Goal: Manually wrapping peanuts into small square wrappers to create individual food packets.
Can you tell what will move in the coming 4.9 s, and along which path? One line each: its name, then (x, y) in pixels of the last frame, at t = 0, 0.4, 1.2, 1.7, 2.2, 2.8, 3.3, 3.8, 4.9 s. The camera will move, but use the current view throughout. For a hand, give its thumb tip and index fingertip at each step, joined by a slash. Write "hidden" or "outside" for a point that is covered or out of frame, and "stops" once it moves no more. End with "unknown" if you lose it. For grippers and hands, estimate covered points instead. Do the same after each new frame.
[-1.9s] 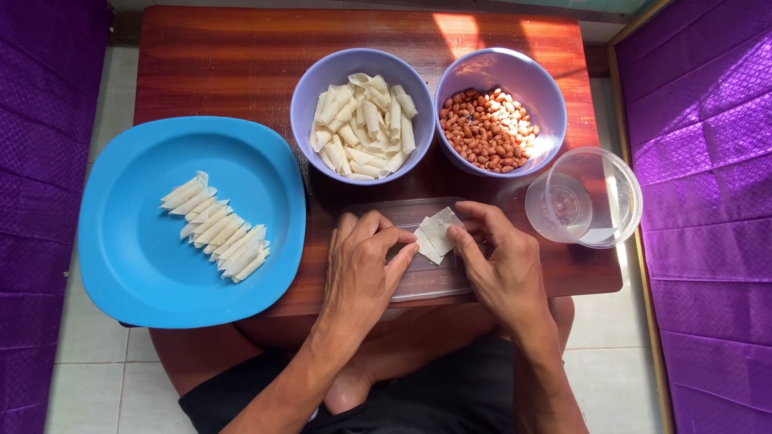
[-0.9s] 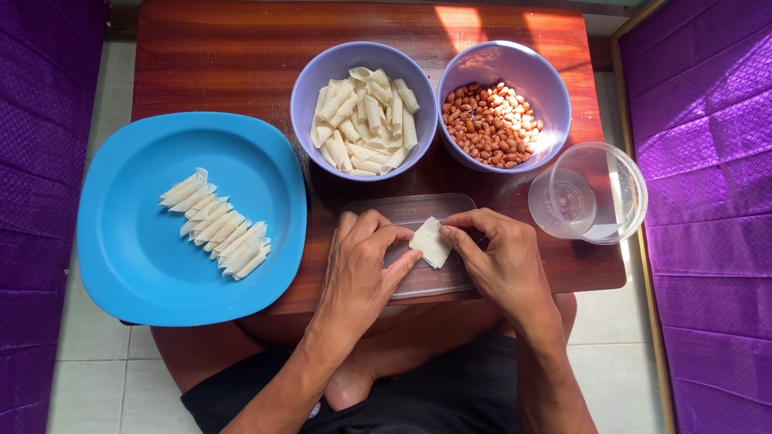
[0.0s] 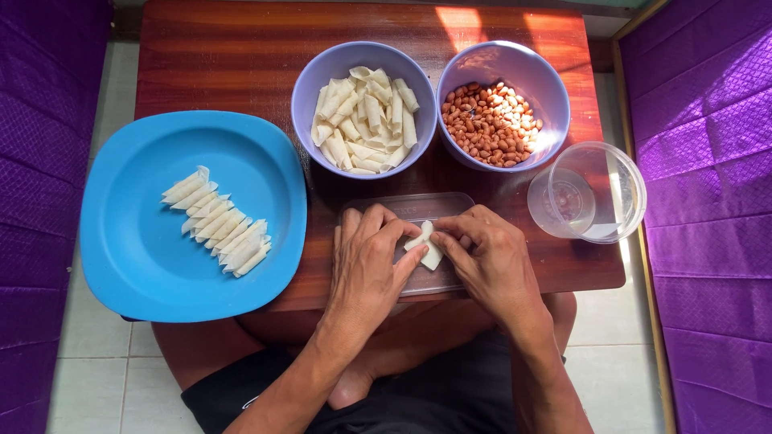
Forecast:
small white square wrapper: (425, 245) (421, 240) (418, 249) (417, 249) (416, 246) (412, 236) (419, 241) (411, 244) (407, 232)
left hand: (425, 248)/(416, 237) (424, 249)/(427, 220) (410, 228)/(423, 234) (408, 228)/(420, 234) (415, 234)/(421, 228) (419, 244)/(420, 228) (418, 234)/(419, 232) (415, 220)/(416, 231) (403, 216)/(397, 200)
right hand: (437, 239)/(436, 227) (434, 249)/(432, 240) (429, 240)/(426, 237) (427, 239)/(426, 236) (427, 239)/(425, 239) (432, 236)/(423, 230) (426, 243)/(436, 212) (426, 240)/(427, 212) (432, 229)/(427, 204)

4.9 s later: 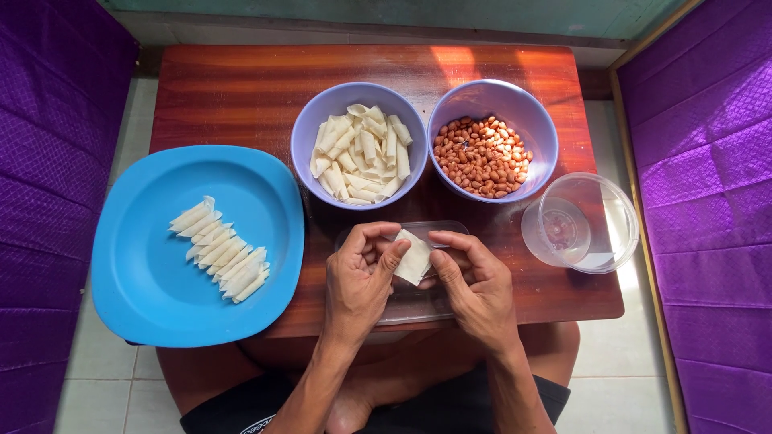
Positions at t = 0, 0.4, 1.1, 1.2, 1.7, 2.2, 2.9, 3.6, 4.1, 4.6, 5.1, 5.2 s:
left hand: (407, 243)/(402, 228) (403, 241)/(398, 226) (404, 245)/(403, 245) (400, 243)/(399, 244) (401, 243)/(401, 238) (391, 244)/(398, 235) (387, 246)/(395, 236) (396, 256)/(394, 238) (400, 253)/(400, 235) (414, 258)/(415, 252) (420, 251)/(415, 241) (423, 242)/(428, 246)
right hand: (435, 255)/(430, 232) (437, 255)/(431, 232) (435, 255)/(430, 229) (436, 256)/(431, 231) (432, 264)/(430, 230) (429, 265)/(423, 246) (423, 269)/(416, 263) (427, 269)/(420, 266) (435, 254)/(426, 229) (425, 262)/(426, 239) (423, 255)/(416, 251) (426, 253)/(418, 246)

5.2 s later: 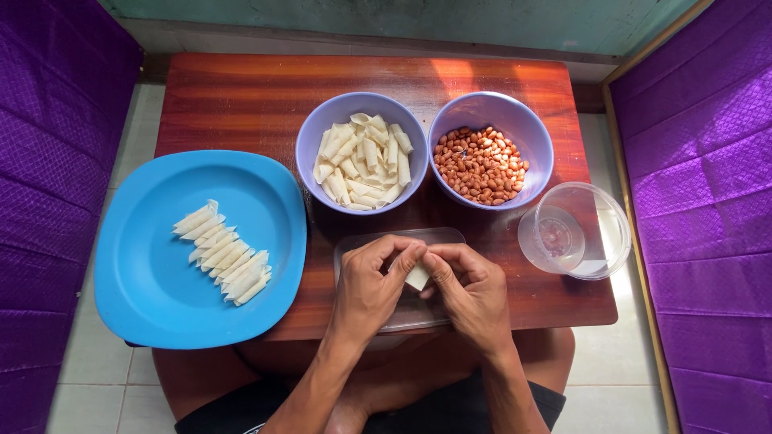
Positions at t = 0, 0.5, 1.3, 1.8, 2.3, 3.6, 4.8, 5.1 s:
small white square wrapper: (417, 272) (421, 256) (413, 266) (412, 265) (411, 266) (409, 274) (417, 263) (419, 257)
left hand: (423, 246)/(428, 250) (416, 240)/(419, 250) (411, 254)/(411, 258) (416, 260)/(409, 258) (413, 258)/(409, 259) (415, 245)/(416, 251) (409, 242)/(418, 263) (425, 250)/(416, 272)
right hand: (426, 257)/(418, 251) (419, 265)/(428, 235) (428, 262)/(423, 261) (426, 264)/(422, 261) (425, 264)/(421, 262) (414, 267)/(409, 274) (430, 242)/(423, 248) (432, 236)/(422, 244)

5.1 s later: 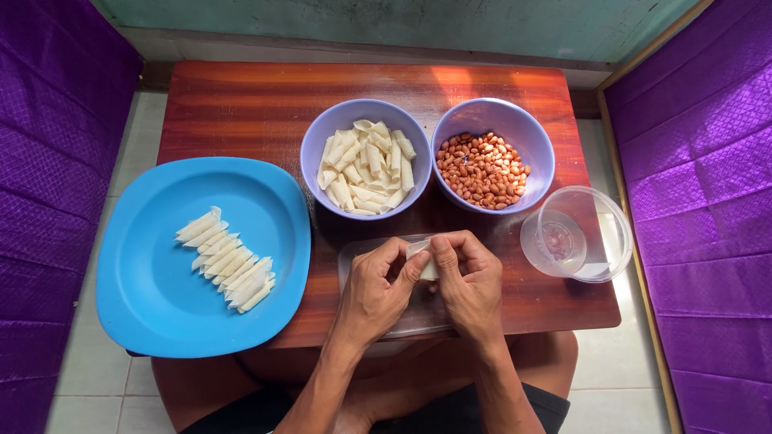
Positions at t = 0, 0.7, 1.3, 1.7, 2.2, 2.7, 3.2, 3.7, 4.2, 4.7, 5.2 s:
small white square wrapper: (422, 259) (427, 254) (427, 262) (428, 261) (418, 259) (420, 279) (420, 279) (425, 285) (418, 282) (412, 279) (410, 282)
left hand: (428, 253)/(420, 274) (429, 238)/(422, 279) (420, 236)/(414, 279) (419, 238)/(417, 275) (416, 241)/(411, 270) (413, 264)/(421, 248) (417, 279)/(415, 244) (406, 298)/(415, 284) (408, 284)/(405, 250) (406, 274)/(403, 272) (407, 293)/(409, 286)
right hand: (435, 238)/(425, 247) (437, 236)/(426, 241) (436, 238)/(423, 252) (436, 236)/(421, 251) (428, 256)/(423, 249) (429, 300)/(435, 288) (434, 288)/(446, 261) (439, 295)/(444, 263) (434, 288)/(438, 258) (419, 272)/(419, 264) (440, 275)/(431, 252)

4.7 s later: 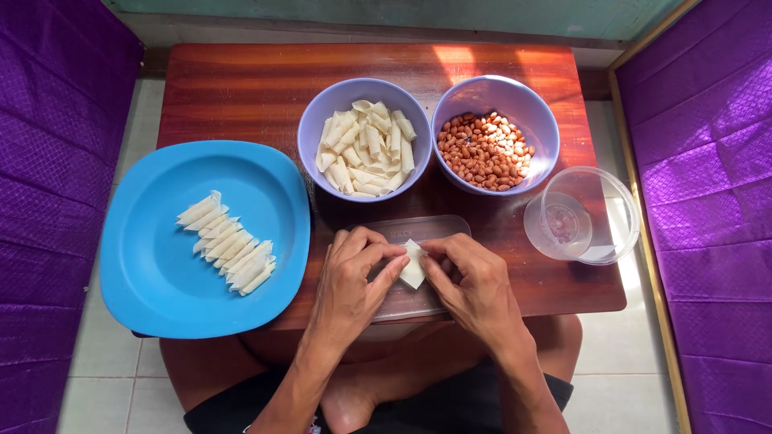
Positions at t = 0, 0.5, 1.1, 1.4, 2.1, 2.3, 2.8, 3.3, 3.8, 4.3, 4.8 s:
left hand: (408, 259)/(404, 257) (407, 278)/(409, 271) (413, 291)/(407, 237) (405, 265)/(400, 230) (408, 246)/(407, 228) (404, 269)/(399, 252) (403, 275)/(402, 249) (403, 274)/(403, 249) (414, 274)/(410, 255) (424, 250)/(422, 233) (457, 113)/(463, 109)
right hand: (421, 257)/(420, 249) (441, 260)/(433, 237) (434, 265)/(438, 243) (436, 277)/(436, 248) (430, 264)/(428, 247) (441, 255)/(436, 247) (438, 281)/(439, 254) (424, 298)/(435, 251) (429, 278)/(430, 267) (466, 251)/(469, 228) (465, 144)/(465, 143)

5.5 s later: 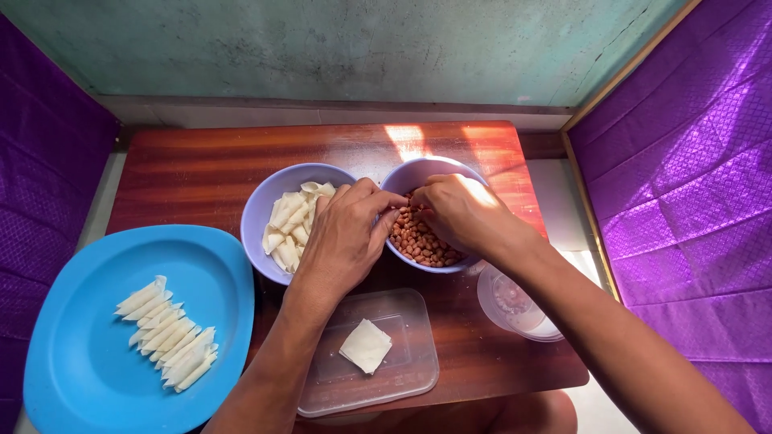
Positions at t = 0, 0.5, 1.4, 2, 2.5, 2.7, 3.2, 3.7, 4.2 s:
left hand: (396, 211)/(402, 208) (397, 215)/(400, 210) (395, 217)/(400, 211) (431, 257)/(436, 242) (371, 376)/(374, 370) (372, 372)/(373, 370) (372, 367)/(372, 366) stops
right hand: (424, 214)/(429, 216) (418, 215)/(425, 214) (440, 224)/(442, 222) (408, 359)/(397, 347) (391, 364)/(382, 362) (388, 366)/(381, 366) (392, 365)/(378, 361) (385, 367)/(379, 362) (389, 362)/(380, 359)

